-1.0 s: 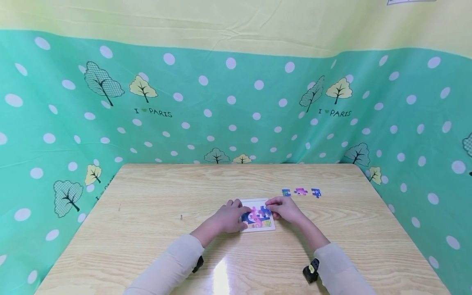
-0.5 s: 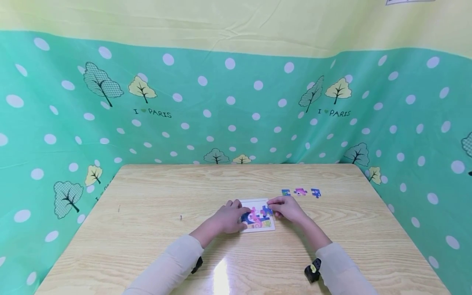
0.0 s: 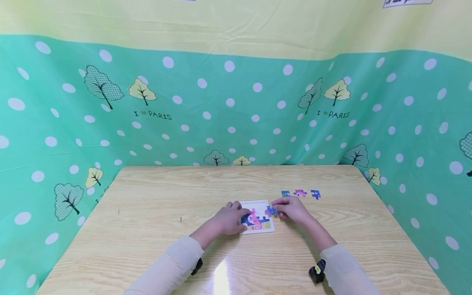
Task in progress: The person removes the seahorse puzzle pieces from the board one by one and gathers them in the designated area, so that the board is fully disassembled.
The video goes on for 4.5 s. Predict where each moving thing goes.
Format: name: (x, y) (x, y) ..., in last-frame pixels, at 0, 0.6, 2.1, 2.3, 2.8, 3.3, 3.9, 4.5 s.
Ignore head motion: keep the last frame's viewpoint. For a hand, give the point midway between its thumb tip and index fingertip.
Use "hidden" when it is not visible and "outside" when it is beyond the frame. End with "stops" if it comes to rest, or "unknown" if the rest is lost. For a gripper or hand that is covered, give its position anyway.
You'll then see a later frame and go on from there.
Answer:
blue puzzle piece with a pink tab: (271, 211) (277, 211) (296, 209) (299, 209) (307, 209) (312, 209) (318, 207) (318, 206)
right hand: (271, 207) (277, 206) (297, 205) (301, 205) (308, 204) (314, 204) (320, 204) unknown

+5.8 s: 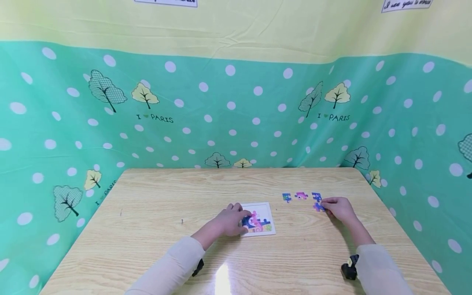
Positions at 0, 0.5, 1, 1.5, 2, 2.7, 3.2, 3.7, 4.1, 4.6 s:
right hand: (322, 205) (320, 206) (321, 207) (322, 207) (322, 206) (322, 207) (318, 206) (309, 203) (299, 204) (287, 205)

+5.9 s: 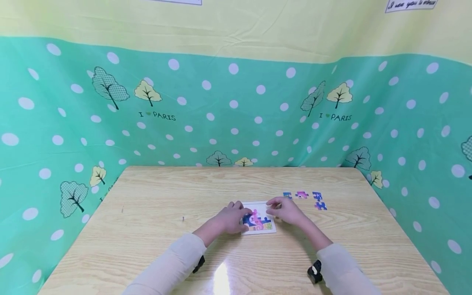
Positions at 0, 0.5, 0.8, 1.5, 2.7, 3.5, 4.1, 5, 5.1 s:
right hand: (265, 210) (259, 212) (258, 212) (254, 215) stops

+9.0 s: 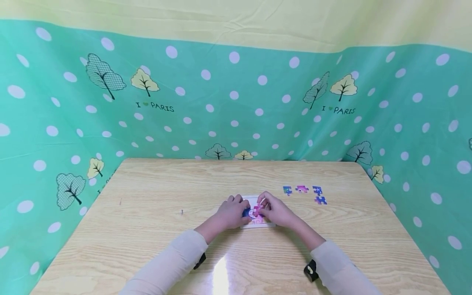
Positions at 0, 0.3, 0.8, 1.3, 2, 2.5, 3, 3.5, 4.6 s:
pink seahorse body puzzle piece: (257, 211) (257, 210) (258, 208) (259, 207) (260, 207) (263, 207) (267, 207) (273, 205) (284, 204)
right hand: (256, 209) (256, 208) (256, 205) (258, 204) (259, 206) (262, 205) (266, 204) (271, 203) (284, 202)

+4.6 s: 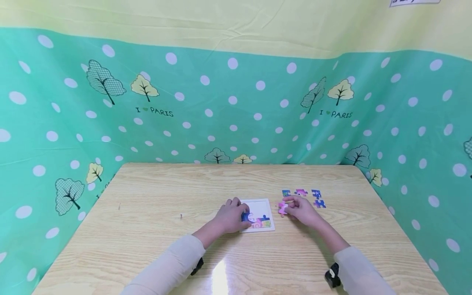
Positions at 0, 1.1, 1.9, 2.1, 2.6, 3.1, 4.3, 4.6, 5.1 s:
pink seahorse body puzzle piece: (283, 208) (294, 205) (302, 206) stops
right hand: (283, 206) (294, 203) (303, 203) (304, 203) (304, 201) (300, 203) stops

